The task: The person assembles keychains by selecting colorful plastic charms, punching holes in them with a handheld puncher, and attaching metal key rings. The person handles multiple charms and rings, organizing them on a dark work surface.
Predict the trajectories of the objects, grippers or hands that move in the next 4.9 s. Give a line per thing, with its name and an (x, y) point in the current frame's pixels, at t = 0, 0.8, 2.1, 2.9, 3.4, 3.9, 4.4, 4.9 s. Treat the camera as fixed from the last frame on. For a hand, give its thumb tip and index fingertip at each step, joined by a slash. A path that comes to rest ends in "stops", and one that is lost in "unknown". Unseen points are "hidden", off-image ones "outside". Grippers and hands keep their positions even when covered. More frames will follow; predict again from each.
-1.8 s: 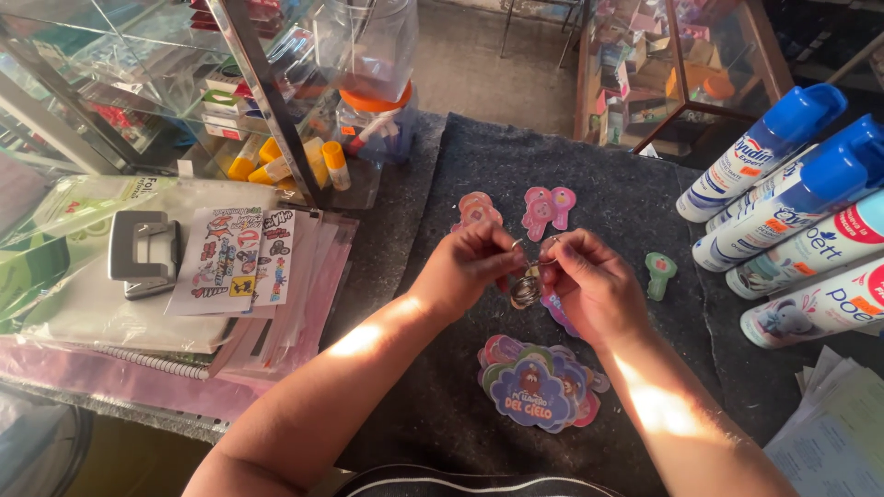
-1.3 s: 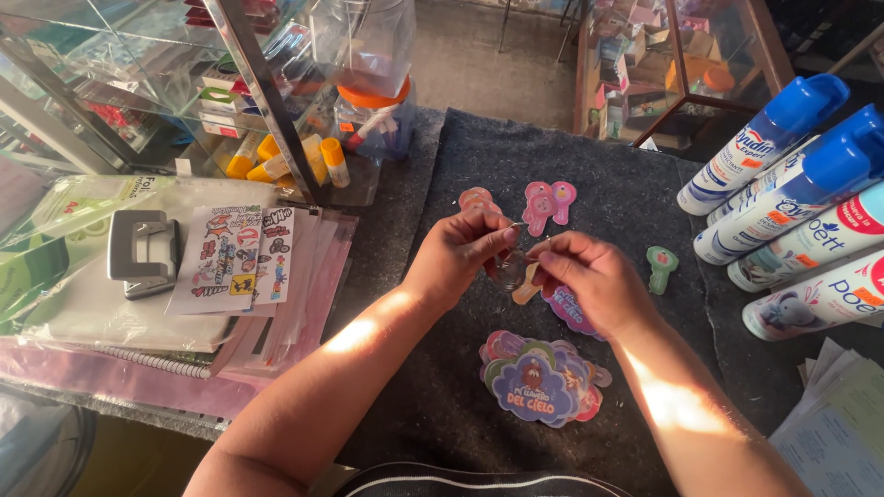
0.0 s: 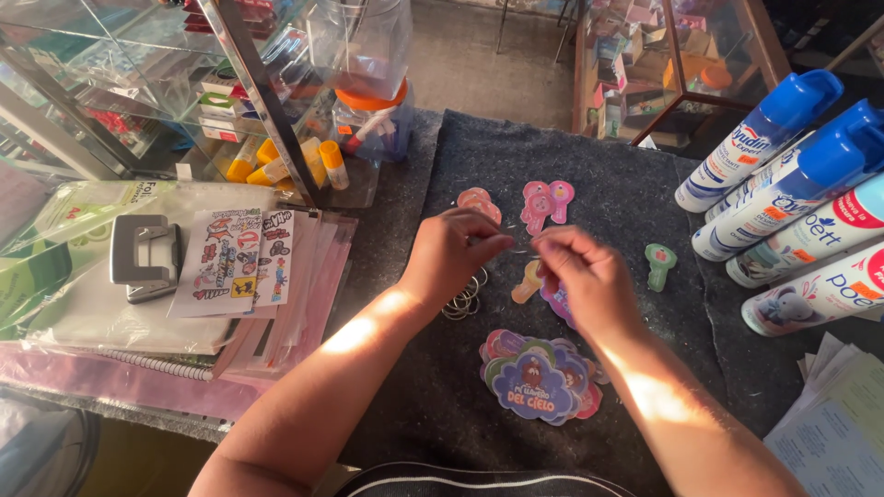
gray metal hole puncher: (146, 255) (146, 255) (640, 272) (652, 255) (673, 259) (678, 255) (664, 259) (646, 264)
pink cloud-shaped charm: (558, 300) (558, 300) (558, 300) (558, 300) (579, 301) (580, 276) (574, 262) (572, 266)
left hand: (505, 236)/(500, 233) (459, 229)/(434, 229) (628, 247)/(593, 246) (617, 284)/(616, 247) (576, 315)/(560, 272) (579, 259)/(576, 253) (581, 238)/(576, 235) (585, 240)/(577, 235)
right hand: (547, 242)/(537, 244) (542, 250)/(538, 254) (602, 271)/(614, 256) (657, 275)/(679, 241) (695, 247)/(678, 251) (683, 251)/(671, 258) (670, 253)/(657, 262) (652, 254)/(636, 266)

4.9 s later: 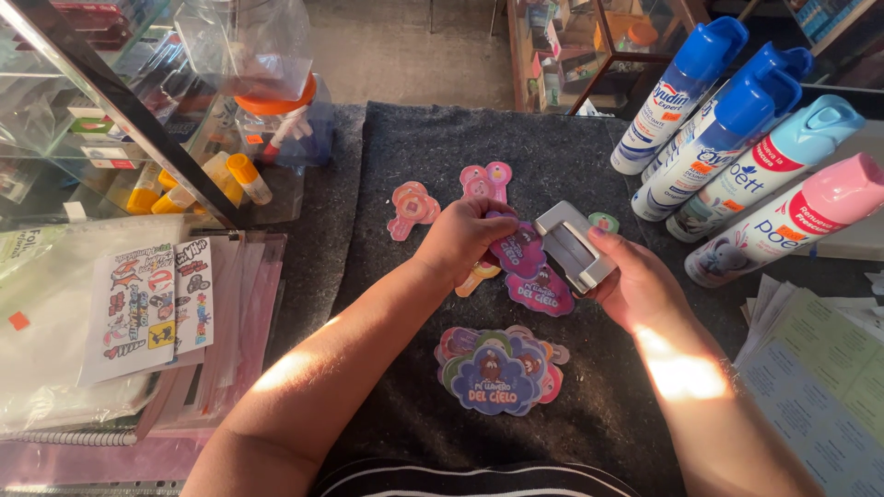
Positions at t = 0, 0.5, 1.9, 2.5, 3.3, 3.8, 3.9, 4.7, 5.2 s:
gray metal hole puncher: (575, 246) (566, 250) (562, 249) (563, 248) (559, 257) (557, 249) (558, 249) (606, 240) (605, 250)
left hand: (523, 222)/(516, 218) (522, 227)/(518, 224) (513, 227)/(512, 222) (514, 227)/(513, 221) (536, 231)/(529, 230) (527, 252)/(519, 232) (524, 253)/(519, 235) (524, 248)/(522, 234) (524, 245)/(515, 230)
right hand: (589, 228)/(575, 242) (582, 229)/(568, 247) (574, 232)/(559, 244) (575, 234)/(559, 243) (566, 242)/(561, 242) (570, 242)/(564, 234) (573, 240)/(569, 227) (614, 224)/(617, 215) (617, 234)/(618, 230)

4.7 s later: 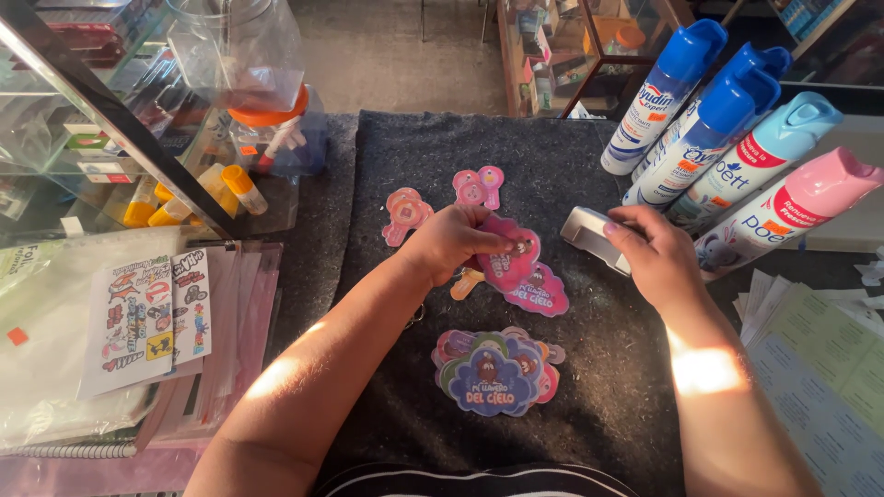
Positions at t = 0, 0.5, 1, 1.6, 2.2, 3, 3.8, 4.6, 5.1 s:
pink cloud-shaped charm: (507, 255) (506, 252) (469, 217) (457, 228) (408, 264) (417, 270) (428, 275) (431, 273) (436, 282)
yellow key-shaped charm: (467, 283) (467, 283) (467, 283) (467, 283) (456, 279) (463, 270) (470, 268) (476, 268) (479, 266)
single metal key ring: hidden hidden (450, 267) (450, 267) (462, 257) (465, 247) (458, 246) (461, 244) (468, 252)
left hand: (518, 250)/(515, 237) (517, 247)/(509, 232) (497, 201)/(486, 184) (483, 211)/(475, 205) (421, 241)/(427, 236) (429, 244)/(428, 246) (440, 252)/(437, 250) (426, 262)/(416, 246) (423, 262)/(417, 256)
right hand: (606, 224)/(608, 215) (609, 233)/(610, 230) (534, 282)/(540, 256) (534, 282)/(543, 261) (471, 255)/(481, 250) (479, 229)/(469, 221) (473, 224)/(467, 222) (480, 233)/(476, 226) (503, 225)/(494, 218)

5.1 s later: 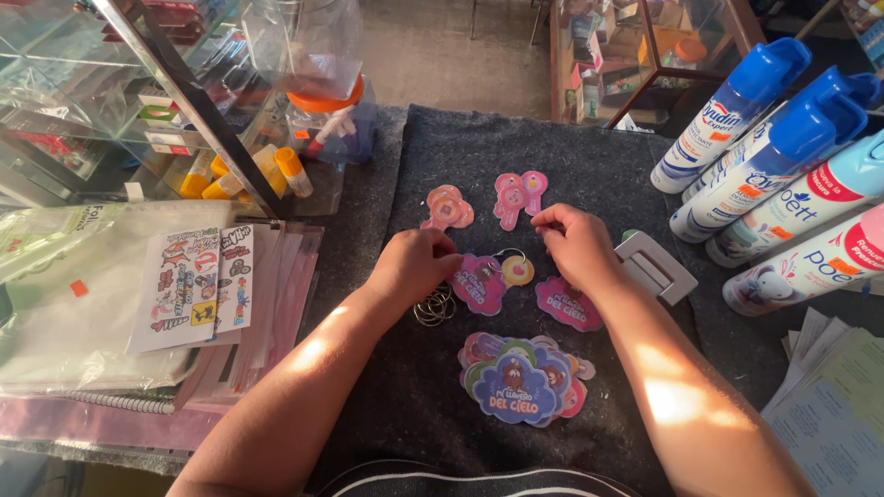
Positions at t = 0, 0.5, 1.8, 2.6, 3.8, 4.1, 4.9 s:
gray metal hole puncher: (658, 268) (658, 268) hidden (633, 264) (601, 272) (599, 271) (587, 277)
pink cloud-shaped charm: (477, 283) (462, 268) stops
pink cloud-shaped charm: (568, 304) (568, 304) (560, 295) (553, 290) (546, 282) stops
left hand: (461, 261)/(454, 254) (434, 246)/(430, 240) (562, 302)/(550, 278) (555, 288)/(549, 277) (552, 281)/(544, 273) stops
right hand: (544, 233)/(535, 225) (548, 251)/(537, 235) (585, 275)/(579, 257) (624, 271)/(651, 249) (599, 245)/(602, 239) (599, 245)/(605, 238) (586, 248)/(585, 249)

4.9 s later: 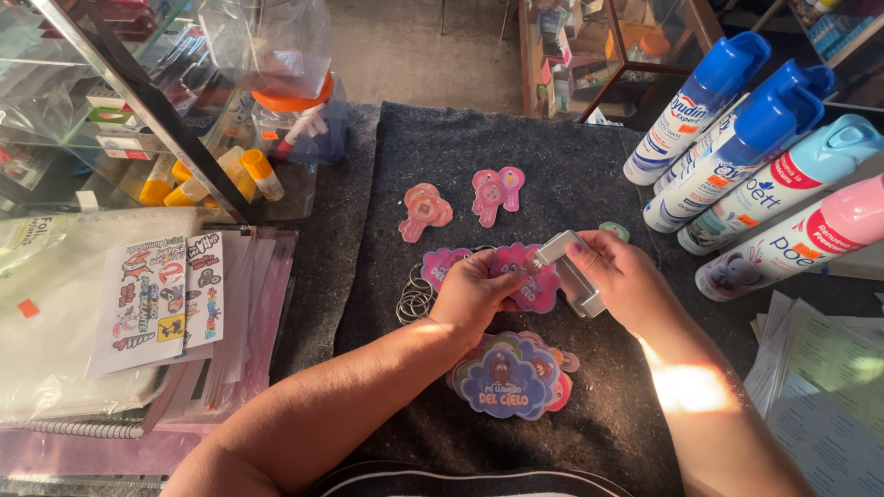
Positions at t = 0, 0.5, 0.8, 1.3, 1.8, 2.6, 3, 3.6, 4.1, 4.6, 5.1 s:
gray metal hole puncher: (570, 273) (569, 274) (568, 275) (568, 275) (569, 275) (578, 275) (599, 286) (622, 270) stops
pink cloud-shaped charm: (526, 277) (525, 278) (525, 278) (525, 278) (526, 279) (531, 284) (537, 295) (534, 284) (539, 288) (539, 306) (541, 321)
left hand: (531, 274)/(523, 269) (532, 273)/(522, 269) (534, 274)/(523, 270) (535, 275)/(524, 270) (533, 276)/(523, 270) (535, 281)/(524, 278) (541, 297)/(537, 286) (533, 283)/(528, 273) (540, 286)/(536, 277) (540, 284)/(541, 275) (541, 298)/(543, 287)
right hand: (568, 245)/(568, 245) (563, 247)/(564, 248) (563, 246)/(564, 246) (563, 249)/(565, 249) (561, 247)/(564, 246) (574, 257)/(580, 260) (590, 259)/(592, 273) (596, 243)/(594, 232) (558, 266)/(549, 260) (546, 280)/(545, 270) (549, 293)/(548, 286)

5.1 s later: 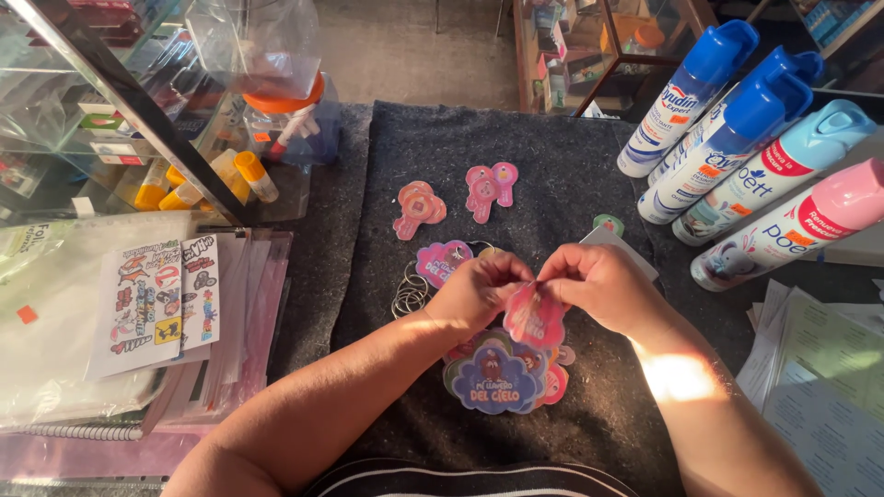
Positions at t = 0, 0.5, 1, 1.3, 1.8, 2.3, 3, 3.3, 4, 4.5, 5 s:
pink cloud-shaped charm: (535, 315) (549, 279) (546, 280) (544, 283) (524, 277) (547, 284) stops
bunch of metal key rings: (409, 293) (409, 293) (409, 293) (409, 293) (408, 304) (386, 303) (392, 308) (400, 310) (411, 300) (424, 293) (432, 298)
left hand: (534, 292)/(536, 281) (464, 203)/(470, 217) (390, 243)/(388, 247) (400, 262)/(399, 265) (421, 314)/(401, 293) (412, 298)/(404, 290) (421, 292)/(422, 287) (424, 287)/(420, 284) (430, 278)/(427, 279) (443, 281)/(440, 304) (445, 287)/(437, 311)
right hand: (542, 287)/(541, 280) (565, 260)/(562, 248) (557, 266)/(556, 263) (558, 269)/(558, 267) (524, 284)/(516, 284) (416, 313)/(424, 307) (428, 282)/(437, 291) (426, 277)/(444, 288) (447, 257)/(451, 273) (452, 259)/(457, 288) (449, 260)/(459, 292)

